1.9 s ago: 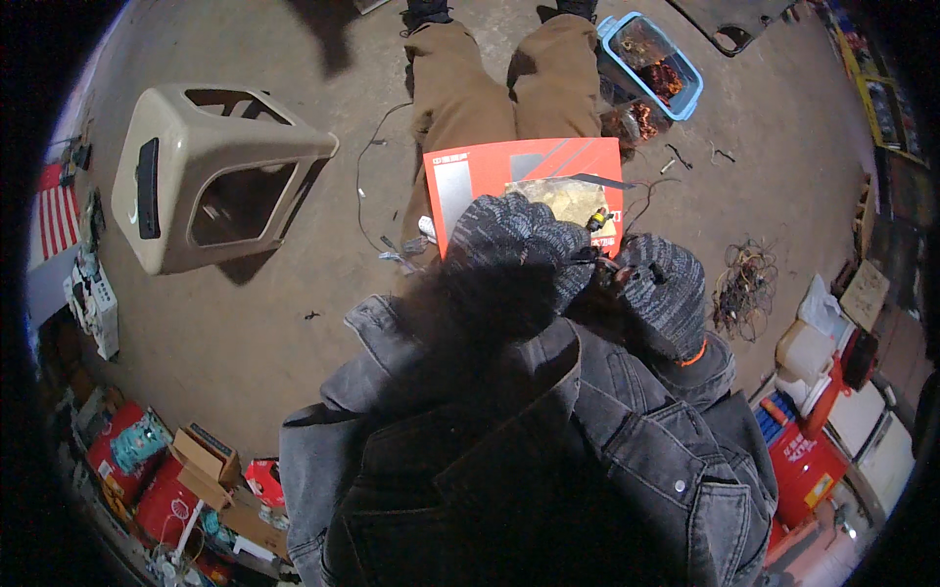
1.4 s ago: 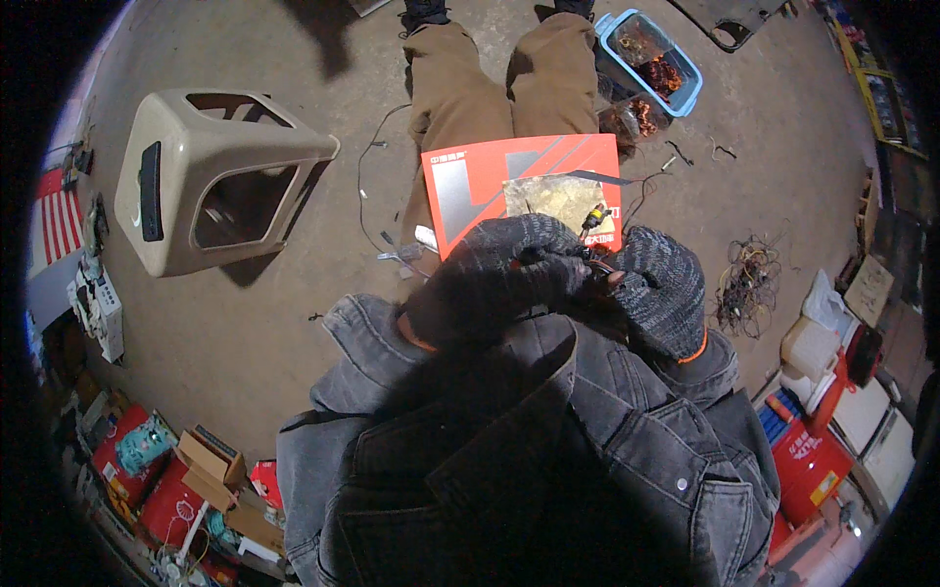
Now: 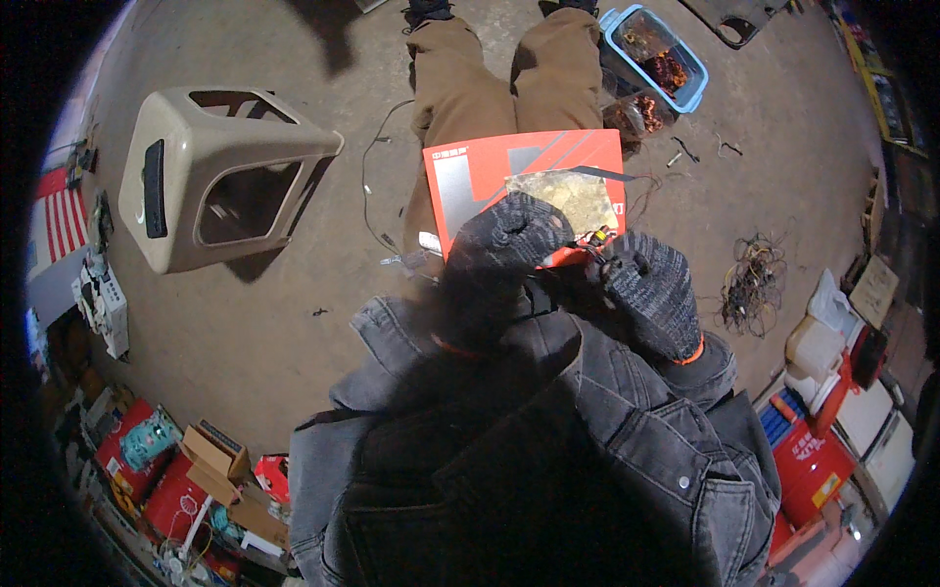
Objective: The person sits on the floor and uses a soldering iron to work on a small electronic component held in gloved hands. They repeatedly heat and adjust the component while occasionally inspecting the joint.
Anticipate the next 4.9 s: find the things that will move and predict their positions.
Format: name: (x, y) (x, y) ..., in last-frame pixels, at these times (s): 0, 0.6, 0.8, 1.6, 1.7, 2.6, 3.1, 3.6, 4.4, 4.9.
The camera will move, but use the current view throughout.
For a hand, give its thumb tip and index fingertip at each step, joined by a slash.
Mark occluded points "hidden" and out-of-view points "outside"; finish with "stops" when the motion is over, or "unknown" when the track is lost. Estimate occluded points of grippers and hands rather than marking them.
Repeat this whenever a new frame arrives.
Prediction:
black wiring harness with connectors: (583, 248) (582, 251) (583, 260) (585, 260) (584, 263) (573, 267) (559, 268) (572, 231) (549, 270) (567, 225)
left hand: (549, 254)/(557, 233) (560, 254)/(559, 246) (562, 259)/(561, 248) (550, 320)/(550, 277) (545, 318)/(547, 274) (528, 317)/(542, 278) (543, 312)/(558, 272) (543, 318)/(558, 280) (535, 312)/(547, 277) (550, 311)/(561, 288)
right hand: (602, 263)/(597, 256) (589, 260)/(587, 259) (593, 255)/(591, 269) (594, 276)/(600, 263) (588, 286)/(595, 270) (574, 294)/(581, 271) (584, 274)/(589, 274) (639, 217)/(625, 251) (603, 297)/(598, 286) (625, 247)/(615, 283)

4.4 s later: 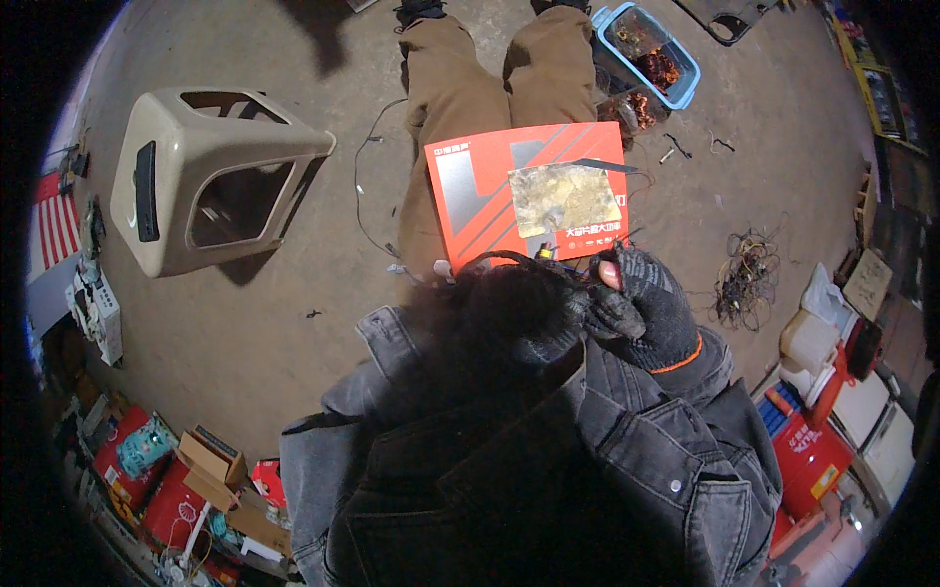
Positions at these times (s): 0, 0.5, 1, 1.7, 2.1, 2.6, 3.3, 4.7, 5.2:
black wiring harness with connectors: (546, 266) (564, 220) (551, 205) (551, 202) (544, 209) (534, 209) (583, 252) (565, 198) (569, 219)
left hand: (533, 309)/(545, 274) (547, 307)/(559, 285) (549, 294)/(558, 281) (554, 293)/(555, 266) (406, 254)/(396, 236) (340, 222)/(353, 205) (541, 268)/(553, 242) (477, 232)/(479, 222) (455, 226)/(499, 235)
right hand: (602, 292)/(596, 282) (623, 242)/(613, 278) (587, 268)/(587, 259) (584, 260)/(582, 250) (587, 268)/(583, 252) (596, 260)/(589, 268) (612, 263)/(595, 259) (643, 208)/(617, 201) (642, 228)/(633, 193)

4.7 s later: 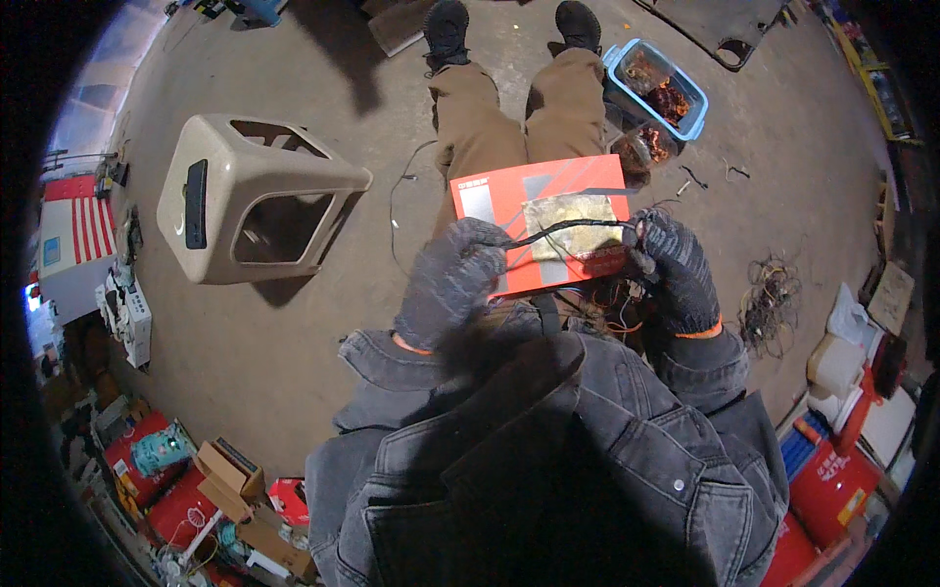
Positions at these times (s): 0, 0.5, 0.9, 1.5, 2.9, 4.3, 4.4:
black wiring harness with connectors: (573, 223) (575, 240) (588, 243) (546, 260) (577, 184) (578, 237) (579, 237)
left hand: (496, 255)/(498, 247) (474, 245)/(514, 256) (499, 303)/(520, 297) (507, 257)/(493, 227) (390, 243)/(405, 220) (520, 249)/(513, 242) (519, 249)/(513, 241)
right hand: (642, 227)/(620, 224) (645, 248)/(631, 214) (664, 235)/(655, 207) (631, 320)/(628, 316) (734, 203)/(717, 216) (636, 231)/(629, 229) (639, 236)/(631, 233)

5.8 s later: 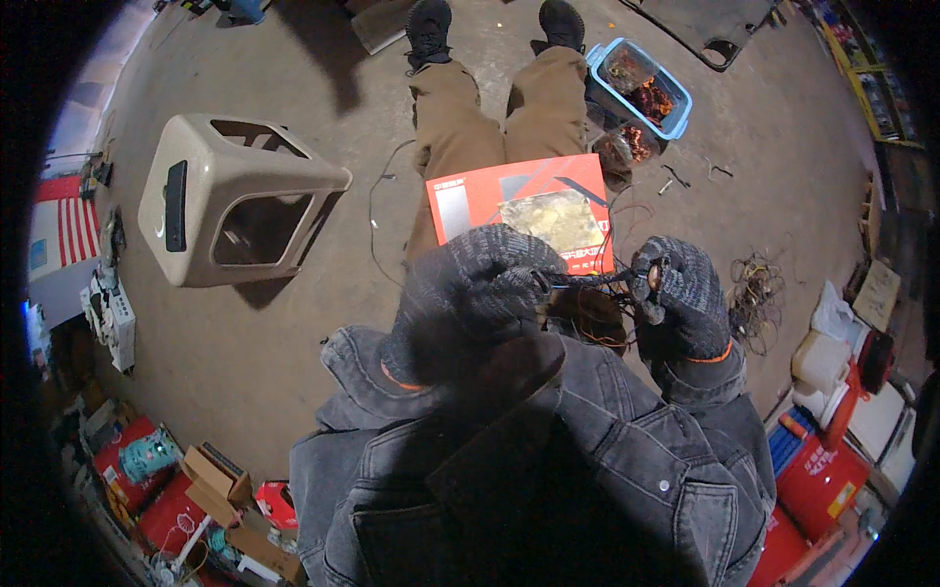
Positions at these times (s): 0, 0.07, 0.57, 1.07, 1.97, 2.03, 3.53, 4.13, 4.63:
black wiring harness with connectors: (590, 279) (591, 279) (570, 274) (601, 273) (619, 267) (622, 267) (591, 271) (589, 263) (591, 271)
left hand: (521, 277)/(527, 268) (523, 277)/(536, 264) (533, 285)/(524, 279) (557, 326)/(570, 303) (534, 335)/(560, 299) (535, 343)/(559, 299) (556, 291)/(566, 262) (551, 269)/(561, 243) (559, 280)/(567, 261)
right hand: (652, 272)/(632, 280) (649, 272)/(631, 280) (608, 296)/(601, 277) (641, 278)/(634, 272) (684, 277)/(684, 229) (653, 286)/(668, 237) (631, 268)/(589, 279) (608, 285)/(596, 273) (607, 300)/(590, 284)

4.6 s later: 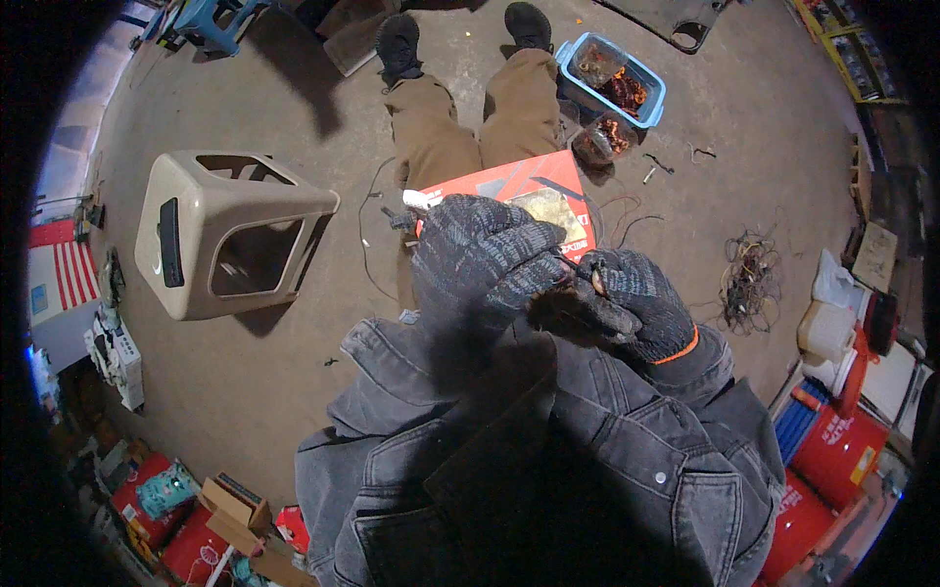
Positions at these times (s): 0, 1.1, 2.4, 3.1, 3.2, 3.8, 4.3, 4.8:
left hand: (541, 277)/(546, 258) (532, 279)/(537, 252) (532, 273)/(540, 249) (534, 277)/(540, 258) (538, 285)/(543, 266) (521, 286)/(519, 271) (530, 279)/(532, 261) (526, 315)/(547, 291)
right hand: (593, 293)/(575, 279) (573, 270)/(572, 245) (599, 257)/(592, 264) (594, 261)/(593, 282) (598, 255)/(595, 278) (594, 263)/(582, 260) (589, 265)/(590, 254) (583, 267)/(576, 281)

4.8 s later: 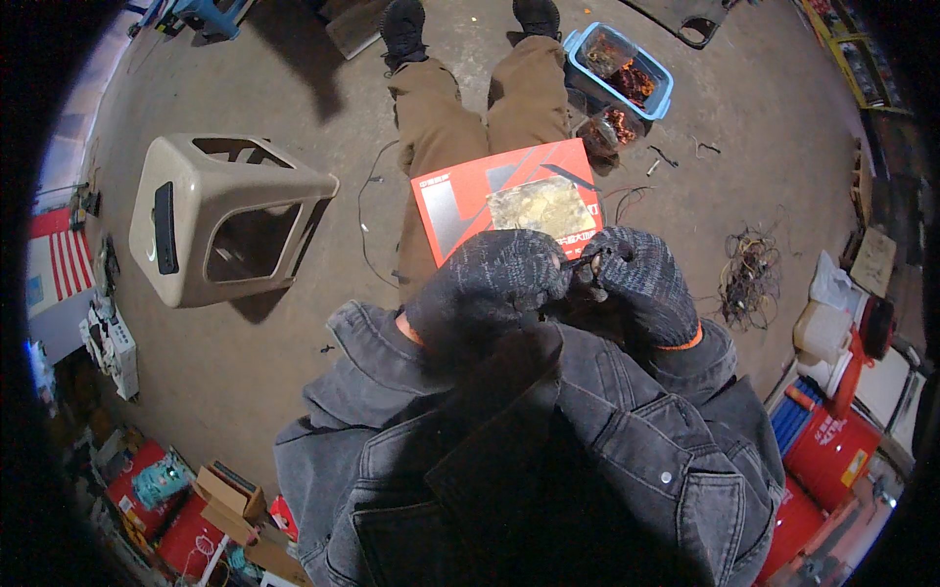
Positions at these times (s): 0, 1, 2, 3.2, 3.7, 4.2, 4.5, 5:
black wiring harness with connectors: (577, 263) (574, 236) (581, 247) (590, 246) (590, 259) (589, 267) (586, 262) (593, 266)
left hand: (535, 305)/(557, 281) (530, 282)/(543, 282) (549, 278)/(554, 257) (548, 266)/(564, 230) (546, 286)/(561, 262) (539, 285)/(563, 264) (542, 300)/(567, 269) (549, 308)/(568, 287)
right hand: (594, 258)/(586, 272) (622, 237)/(609, 262) (615, 234)/(612, 268) (605, 254)/(593, 251) (608, 259)/(601, 280) (605, 269)/(596, 274) (596, 266)/(583, 262) (603, 261)/(607, 248)

